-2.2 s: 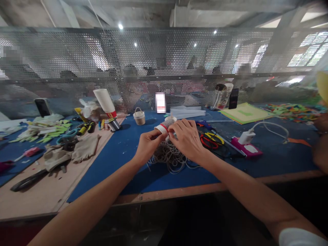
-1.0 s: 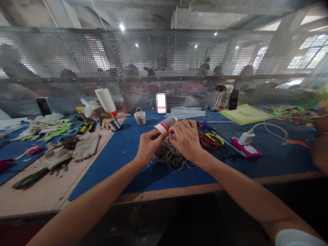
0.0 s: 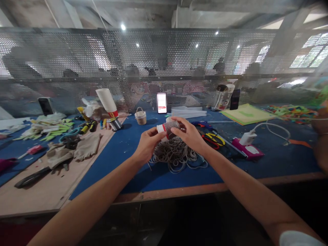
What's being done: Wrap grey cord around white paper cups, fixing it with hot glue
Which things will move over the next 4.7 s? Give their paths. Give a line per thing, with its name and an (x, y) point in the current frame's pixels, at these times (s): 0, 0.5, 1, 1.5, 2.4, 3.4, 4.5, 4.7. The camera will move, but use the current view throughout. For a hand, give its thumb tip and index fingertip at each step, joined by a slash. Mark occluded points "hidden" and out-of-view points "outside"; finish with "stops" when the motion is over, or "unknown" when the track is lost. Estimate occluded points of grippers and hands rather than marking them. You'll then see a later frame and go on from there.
small cord-wrapped cup basket with handle: (141, 118) (141, 118) (141, 118) (141, 118) (146, 115) (156, 116) (152, 118) (152, 118)
left hand: (167, 133)/(167, 129) (168, 134)/(167, 130) (166, 132)/(168, 130) (149, 124)/(146, 123) (149, 117)/(146, 116) (151, 115)/(158, 115) stops

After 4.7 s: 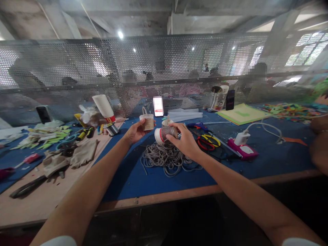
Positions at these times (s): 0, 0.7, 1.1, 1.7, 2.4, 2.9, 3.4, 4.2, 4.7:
white paper cup with red band, wrapped in grey cord: (167, 135) (167, 135) (166, 135) (168, 131) (167, 129) (164, 131) stops
left hand: (145, 120)/(151, 119) (144, 119)/(149, 118) (143, 120)/(148, 119) (148, 130)/(144, 124) (163, 133)/(165, 131) (162, 136)/(163, 136) (164, 138)/(164, 132) (158, 133)/(162, 131) (158, 133)/(161, 131)
right hand: (169, 136)/(169, 126) (169, 135)/(170, 126) (169, 135)/(170, 125) (172, 131)/(172, 123) (171, 131)/(173, 122) (169, 134)/(170, 124) (170, 132)/(171, 123) (170, 132)/(171, 124) (191, 124)/(188, 123)

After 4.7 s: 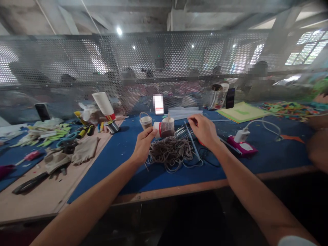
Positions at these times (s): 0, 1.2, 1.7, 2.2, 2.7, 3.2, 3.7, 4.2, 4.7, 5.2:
white paper cup with red band, wrapped in grey cord: (165, 129) (165, 129) (165, 128) (165, 127) (165, 128) (163, 127) (159, 124) stops
blue hot glue gun: hidden (197, 124) (201, 108) (185, 110) (187, 113) (185, 120) (179, 127) stops
right hand: (191, 122)/(188, 121) (200, 127)/(206, 127) (203, 113)/(202, 115) (189, 119)/(189, 121) (187, 121)/(186, 124) (180, 127)/(178, 129) (177, 133)/(180, 132) (177, 135)/(180, 134) stops

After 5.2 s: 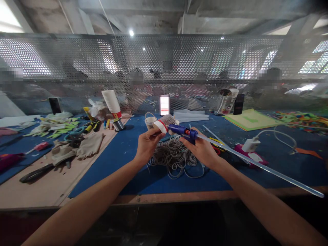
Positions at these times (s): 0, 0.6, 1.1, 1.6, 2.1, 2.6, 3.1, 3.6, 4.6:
blue hot glue gun: (184, 132) (185, 132) (185, 132) (184, 132) (184, 133) (187, 128) (194, 121) (196, 126) hidden
right hand: (182, 140)/(186, 138) (182, 140)/(185, 138) (182, 140)/(186, 138) (182, 140)/(184, 137) (182, 141)/(184, 137) (183, 137)/(185, 137) (193, 126)/(195, 130) (197, 127)/(203, 134) (178, 134)/(177, 127)

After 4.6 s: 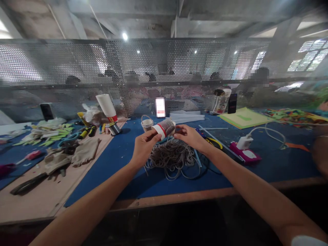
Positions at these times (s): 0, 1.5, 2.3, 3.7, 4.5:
white paper cup with red band, wrapped in grey cord: (164, 129) (172, 139) (173, 142) stops
left hand: (162, 135)/(162, 130) (166, 142)/(168, 140) (167, 144)/(170, 141) (167, 145)/(169, 144) (168, 145)/(170, 144)
right hand: (175, 135)/(173, 129) (175, 121)/(174, 123) stops

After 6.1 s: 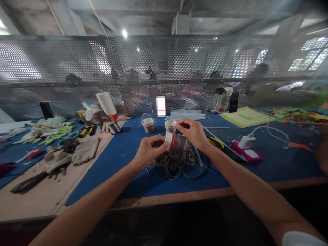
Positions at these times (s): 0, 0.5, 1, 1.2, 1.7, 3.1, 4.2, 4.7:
white paper cup with red band, wrapped in grey cord: (176, 143) (176, 144) (171, 138) (171, 138) (171, 141) (174, 142) stops
left hand: (170, 144)/(170, 145) (170, 145)/(172, 146) (165, 139)/(167, 135) (164, 138)/(167, 136) (164, 137)/(163, 139) (168, 142)/(166, 143) (169, 144)/(167, 143) (170, 145)/(167, 144)
right hand: (176, 126)/(175, 127) (174, 131)/(174, 134) (176, 127)/(171, 132) (176, 128)/(171, 129) (175, 134)/(172, 132) (176, 130)/(176, 130) stops

